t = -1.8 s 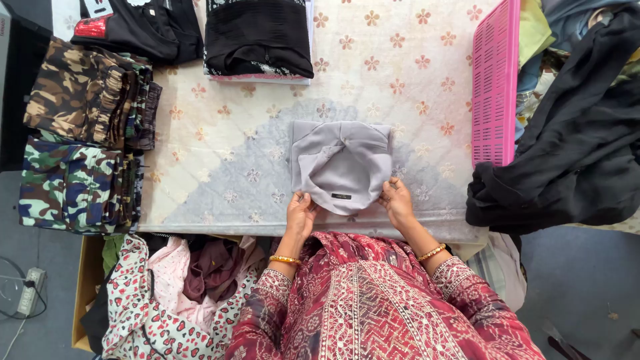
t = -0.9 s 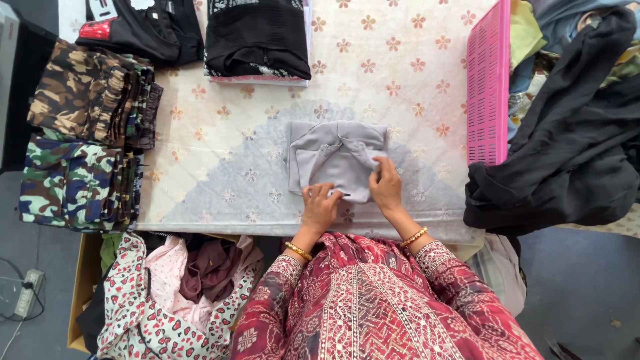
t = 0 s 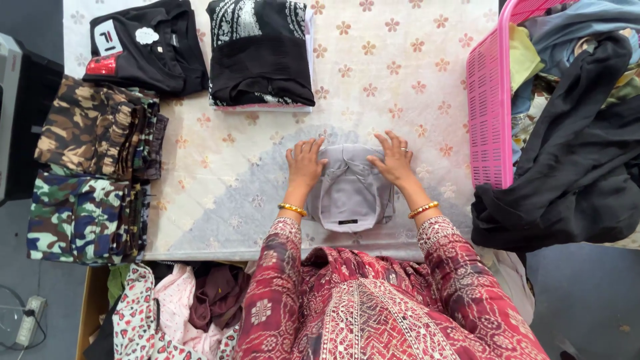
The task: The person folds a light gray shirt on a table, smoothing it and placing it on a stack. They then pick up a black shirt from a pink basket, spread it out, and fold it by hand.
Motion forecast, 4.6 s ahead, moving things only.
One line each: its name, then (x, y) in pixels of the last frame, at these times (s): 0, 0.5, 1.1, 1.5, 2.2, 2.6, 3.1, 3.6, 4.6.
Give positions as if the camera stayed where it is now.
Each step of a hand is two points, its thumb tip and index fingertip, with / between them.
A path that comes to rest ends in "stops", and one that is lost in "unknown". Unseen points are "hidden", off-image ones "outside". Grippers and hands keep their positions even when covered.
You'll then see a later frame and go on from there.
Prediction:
left hand: (326, 161)/(321, 139) (329, 160)/(323, 147) (340, 181)/(340, 176) (343, 189)/(346, 183) (343, 188)/(343, 185) (344, 189)/(345, 187) (348, 188)/(346, 184) stops
right hand: (371, 157)/(378, 135) (376, 158)/(385, 144) (366, 175)/(370, 169) (353, 177)/(354, 176) (348, 182)/(350, 180) stops

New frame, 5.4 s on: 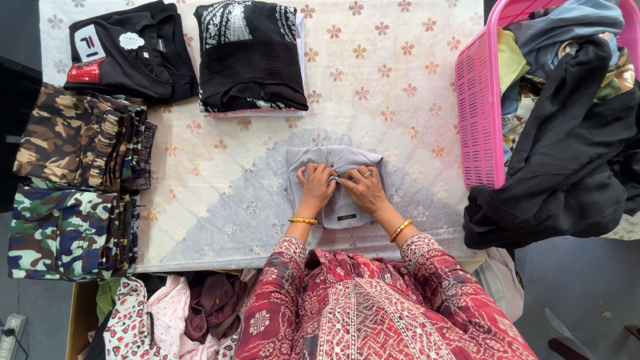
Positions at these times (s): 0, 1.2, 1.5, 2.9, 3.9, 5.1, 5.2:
left hand: (335, 180)/(334, 176) (287, 173)/(285, 168) (308, 185)/(299, 187) (318, 174)/(308, 168) (284, 186)/(281, 178) (300, 163)/(311, 176) (299, 160)/(312, 166)
right hand: (345, 186)/(339, 181) (379, 167)/(392, 155) (370, 179)/(377, 175) (370, 171)/(372, 165) (376, 172)/(385, 158) (313, 180)/(313, 177) (314, 180)/(314, 177)

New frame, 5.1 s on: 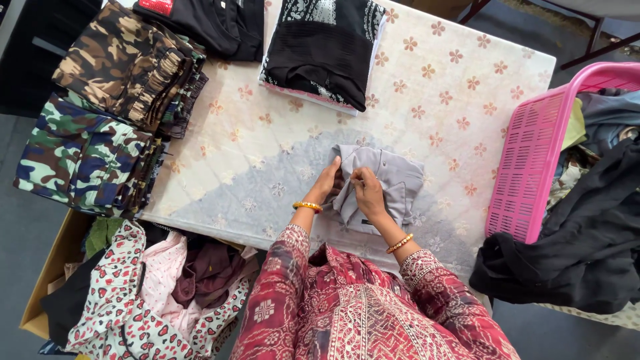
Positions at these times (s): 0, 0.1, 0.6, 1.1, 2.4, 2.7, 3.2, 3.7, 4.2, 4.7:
light gray collared shirt: (380, 188) (381, 189) (378, 187) (379, 188) (379, 186) (380, 187) (376, 209) (352, 36) (334, 31) (332, 22)
left hand: (337, 157)/(343, 174) (339, 155)/(347, 164) (335, 191)/(326, 173) (337, 194)/(329, 172) (335, 194)/(330, 168) (334, 196)/(342, 179) (331, 208)/(340, 184) (300, 50)/(309, 16) (290, 56)/(296, 28) (323, 29)/(327, 10)
right hand: (353, 179)/(355, 176) (353, 179)/(355, 176) (346, 185)/(344, 172) (417, 210)/(425, 206) (402, 214)/(419, 197) (400, 216)/(415, 188) (404, 234)/(402, 195) (391, 85)/(397, 36) (366, 81)/(378, 48) (350, 56)/(364, 24)

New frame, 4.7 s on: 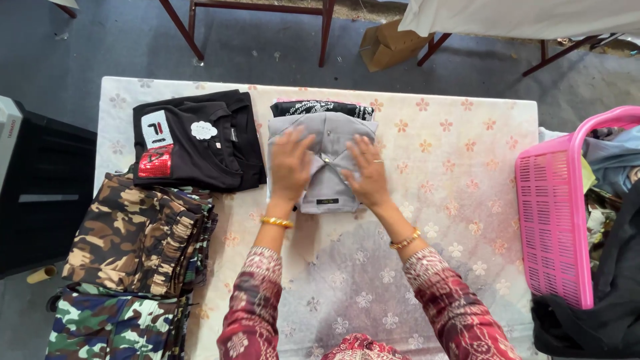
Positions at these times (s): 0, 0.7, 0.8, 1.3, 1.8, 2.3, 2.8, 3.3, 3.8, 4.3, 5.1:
light gray collared shirt: (323, 161) (323, 167) (325, 167) (341, 173) stops
black shirt: (605, 312) (605, 312) (605, 312) (605, 312) (605, 312) outside (588, 320) outside outside (473, 327) (448, 283)
left hand: (310, 154)/(311, 136) (327, 160)/(330, 138) (327, 160)/(329, 137) (315, 166)/(305, 138) (419, 300)/(421, 280) (512, 332)/(513, 312) (475, 304)/(475, 279) (527, 335)/(530, 331) outside (358, 297)/(369, 286) (347, 289)/(327, 271)
right hand: (344, 170)/(351, 141) (325, 174)/(334, 142) (325, 173)/(334, 141) (382, 203)/(389, 181) (594, 280)/(608, 273) (630, 294)/outside outside (564, 351)/(569, 333) (594, 320)/(613, 296) (595, 276)/(594, 260) (452, 344)/(445, 324)

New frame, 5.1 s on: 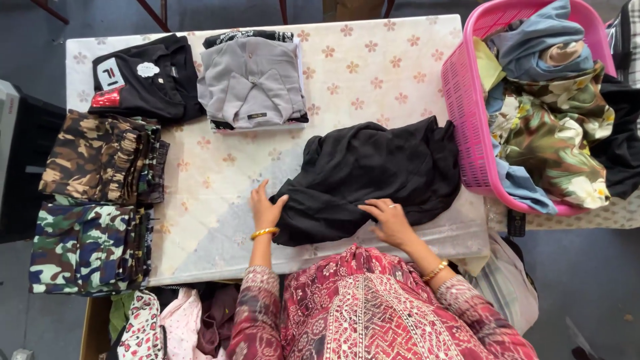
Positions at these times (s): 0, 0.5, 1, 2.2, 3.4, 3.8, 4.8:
black shirt: (370, 180) (360, 173) (356, 183) (378, 180) (333, 172) (342, 169) (330, 158)
left hand: (285, 197)/(265, 179) (263, 186)/(268, 181) (288, 186)/(261, 172) (331, 225)/(327, 208) (232, 151)/(226, 134) (289, 236)/(279, 219) (229, 190)/(230, 193)
right hand: (373, 227)/(363, 207) (355, 220)/(354, 212) (373, 201)/(369, 194) (320, 195)/(324, 191) (400, 139)/(405, 110) (409, 226)/(403, 204) (333, 213)/(325, 197)

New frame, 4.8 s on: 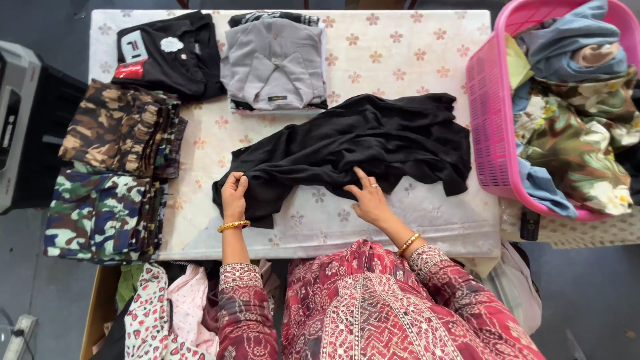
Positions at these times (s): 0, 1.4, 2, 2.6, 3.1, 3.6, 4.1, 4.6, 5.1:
black shirt: (350, 150) (352, 150) (362, 170) (362, 171) (360, 176) (354, 176) (344, 148) (345, 135) (342, 150)
left hand: (247, 176)/(248, 179) (225, 190)/(221, 185) (225, 220)/(227, 211) (305, 154)/(293, 133) (323, 183)/(320, 182) (302, 147)/(299, 150) (223, 53)/(225, 52) (267, 89)/(250, 70) (243, 188)/(229, 185)
right hand: (352, 206)/(345, 190) (429, 168)/(438, 144) (471, 230)/(466, 221) (371, 219)/(365, 206) (385, 146)/(380, 142) (407, 137)/(399, 114) (417, 115)/(418, 110) (402, 124)/(406, 104) (349, 158)/(340, 153)

